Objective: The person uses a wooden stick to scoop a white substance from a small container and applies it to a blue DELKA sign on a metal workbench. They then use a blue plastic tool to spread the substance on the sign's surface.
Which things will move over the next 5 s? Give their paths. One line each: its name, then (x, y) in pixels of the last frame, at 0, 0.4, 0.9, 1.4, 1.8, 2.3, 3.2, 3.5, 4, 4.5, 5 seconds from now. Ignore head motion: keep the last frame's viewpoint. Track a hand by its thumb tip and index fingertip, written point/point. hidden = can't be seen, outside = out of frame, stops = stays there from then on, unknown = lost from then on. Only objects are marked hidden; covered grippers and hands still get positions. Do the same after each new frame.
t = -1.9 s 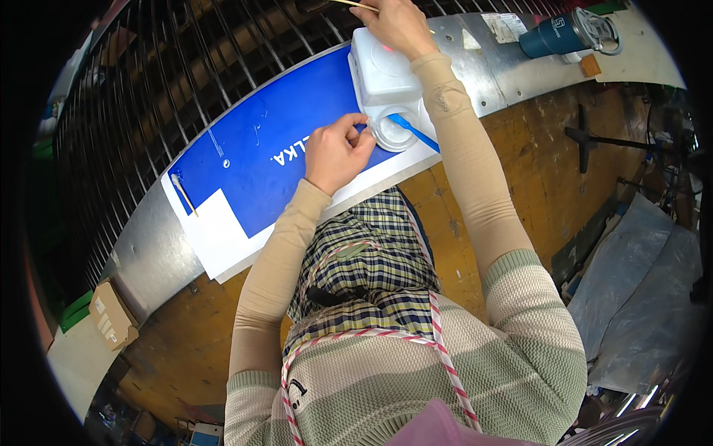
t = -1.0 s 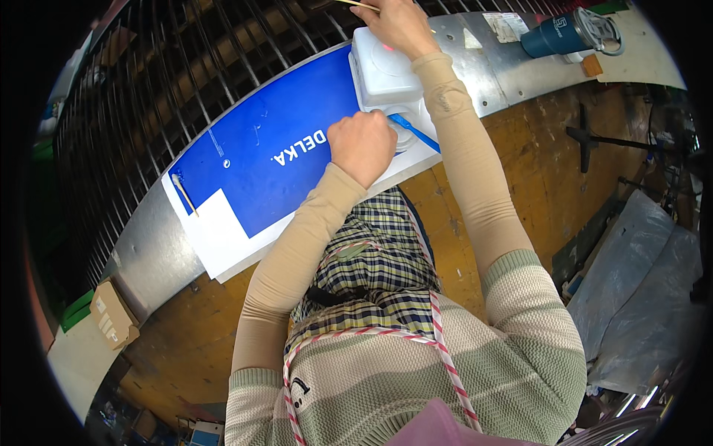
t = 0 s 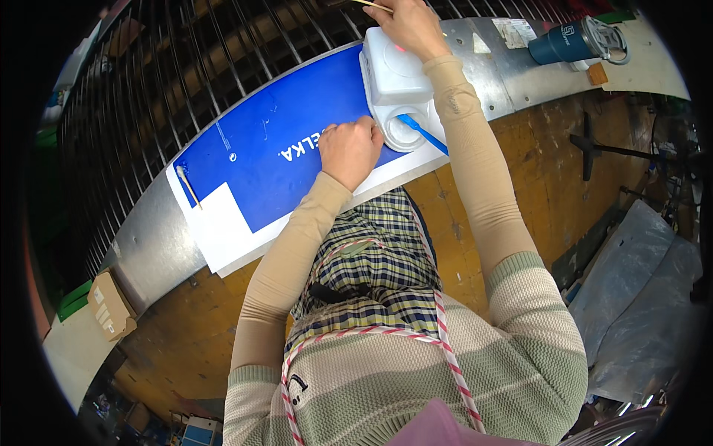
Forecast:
long thin wooden stick: (388, 10) (387, 8) (379, 5) (386, 7) (387, 8) (387, 8) (371, 1) (375, 3) (380, 4) (380, 5) (423, 58)
blue plastic toothbrush: (438, 144) (438, 144) (438, 144) (438, 144) (438, 144) (438, 144) (438, 144) (440, 146) (434, 157) (402, 166) (385, 167)
left hand: (375, 132)/(369, 130) (308, 130)/(307, 128) (177, 183)/(174, 175) (179, 167)/(172, 176) (182, 146)/(170, 152) (403, 149)/(399, 143) (428, 154)/(415, 169) (442, 144)/(456, 158) (439, 140)/(456, 154) (409, 149)/(425, 173) (390, 152)/(405, 169)
right hand: (368, 8)/(377, 10) (371, 7)/(380, 10) (372, 7)/(381, 4) (370, 7)/(380, 9) (369, 7)/(377, 7) (367, 7)/(378, 8) (370, 2)/(376, 5) (373, 1)/(376, 2) (373, 2)/(377, 3) (373, 2)/(377, 5) (430, 70)/(428, 61)

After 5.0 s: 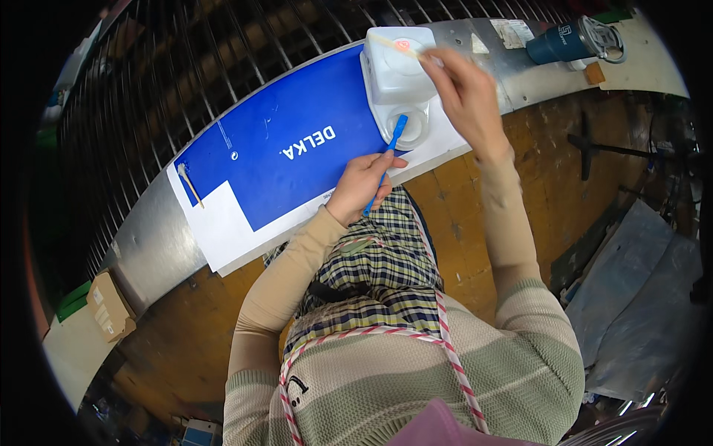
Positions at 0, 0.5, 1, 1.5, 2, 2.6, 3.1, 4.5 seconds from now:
long thin wooden stick: (421, 57) (446, 145) (445, 147) (443, 163) (437, 158) (441, 160) (449, 156) (425, 133)
right hand: (428, 68)/(425, 60) (440, 143)/(439, 139) (439, 146)/(433, 140) (436, 164)/(423, 141) (431, 155)/(420, 133) (434, 157)/(424, 136) (441, 148)/(438, 134) (408, 135)/(413, 122)

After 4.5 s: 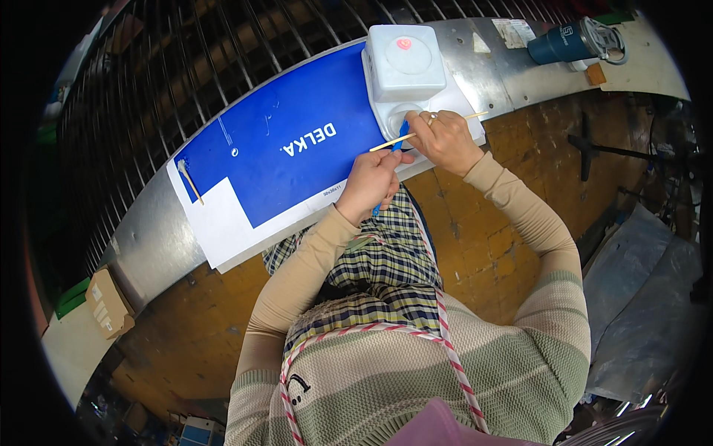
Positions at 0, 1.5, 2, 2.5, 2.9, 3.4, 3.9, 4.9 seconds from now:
blue plastic toothbrush: (390, 167) (421, 164) (421, 165) (427, 164) (427, 169) (428, 170) (431, 167) (439, 164)
left hand: (397, 149)/(410, 161) (400, 148)/(392, 151) (401, 132)/(395, 136) (398, 129)/(391, 132) (376, 114)/(372, 111) (398, 141)/(399, 134) (405, 128)/(402, 122) (406, 146)/(406, 136)
right hand: (409, 133)/(414, 120) (417, 181)/(416, 191) (420, 185)/(417, 191) (429, 182)/(420, 191) (432, 183)/(424, 196) (433, 182)/(422, 196) (433, 183)/(426, 194) (440, 166)/(439, 165)

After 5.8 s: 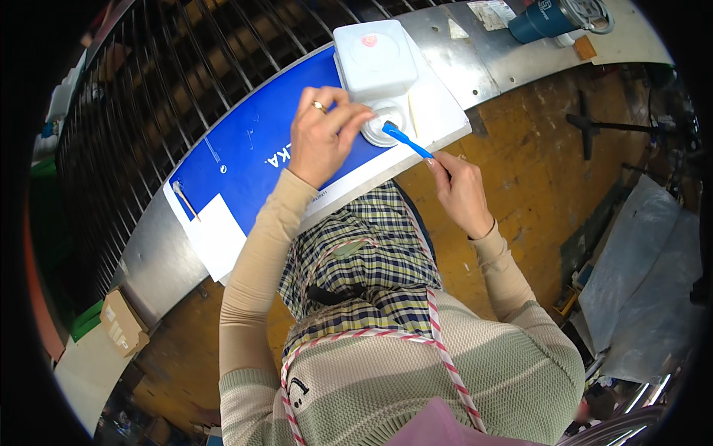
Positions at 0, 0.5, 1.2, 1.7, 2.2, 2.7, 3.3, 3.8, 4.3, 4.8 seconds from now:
blue plastic toothbrush: (428, 155) (426, 160) (431, 154) (431, 154) (429, 156) (417, 158) stops
left hand: (365, 119)/(362, 108) (387, 142)/(387, 132) (391, 135)/(392, 126) (392, 120)/(388, 113) (335, 107)/(330, 107) (384, 133)/(377, 116) (365, 115)/(355, 116) (384, 130)/(380, 116) (375, 119)/(367, 116) (385, 132)/(381, 116)
right hand: (432, 162)/(433, 164) (429, 165)/(428, 165) (433, 159)/(433, 158) (433, 159)/(435, 159) (433, 164)/(434, 162) (421, 166)/(421, 166) (420, 166)/(420, 167) (418, 168)/(415, 170) stops

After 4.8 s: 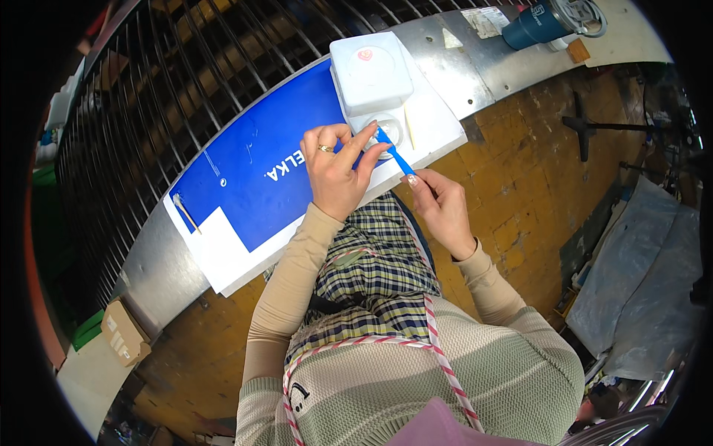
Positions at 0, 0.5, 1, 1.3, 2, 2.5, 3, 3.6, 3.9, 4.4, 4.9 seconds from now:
left hand: (379, 145)/(375, 129) (372, 132)/(366, 128) (365, 127)/(359, 123) (348, 120)/(345, 118) (375, 132)/(368, 129) (343, 108)/(335, 106) (377, 137)/(372, 134) (358, 130)/(352, 131) (355, 136)/(352, 126) (367, 146)/(368, 132) (343, 121)/(339, 118)
right hand: (411, 179)/(407, 182) (408, 183)/(400, 188) (408, 184)/(402, 187) (416, 182)/(408, 186) (407, 185)/(398, 189) (409, 185)/(398, 190) (401, 181)/(390, 187) (406, 181)/(392, 187) (408, 180)/(403, 171) (415, 181)/(409, 166) (414, 181)/(412, 165)

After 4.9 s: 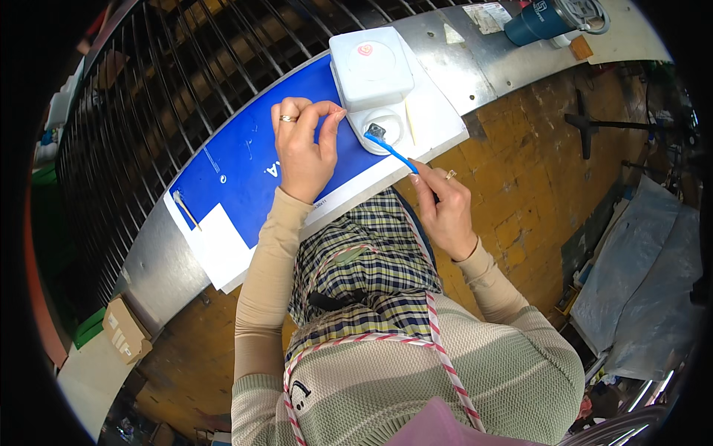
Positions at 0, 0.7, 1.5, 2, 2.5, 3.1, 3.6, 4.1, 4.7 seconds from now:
blue plastic toothbrush: (411, 166) (409, 168) (422, 151) (427, 142) (421, 138) (412, 156) stops
short wooden stick with glue clump: (186, 211) (186, 211) (186, 211) (186, 211) (186, 211) (186, 211) (186, 211) (193, 200) (195, 198)
left hand: (342, 117)/(337, 114) (341, 131)/(338, 123) (347, 161)/(348, 158) (340, 155)/(341, 152) (343, 155)/(339, 155) (266, 159)/(262, 162) (173, 200)/(172, 201) (183, 197)/(184, 197) (182, 192)/(181, 196)
right hand: (415, 179)/(412, 162) (408, 175)/(407, 161) (428, 157)/(427, 146) (434, 150)/(431, 140) (422, 143)/(419, 134) (386, 139)/(394, 120) (235, 221)/(239, 211) (206, 212)/(213, 202) (207, 201)/(214, 199)

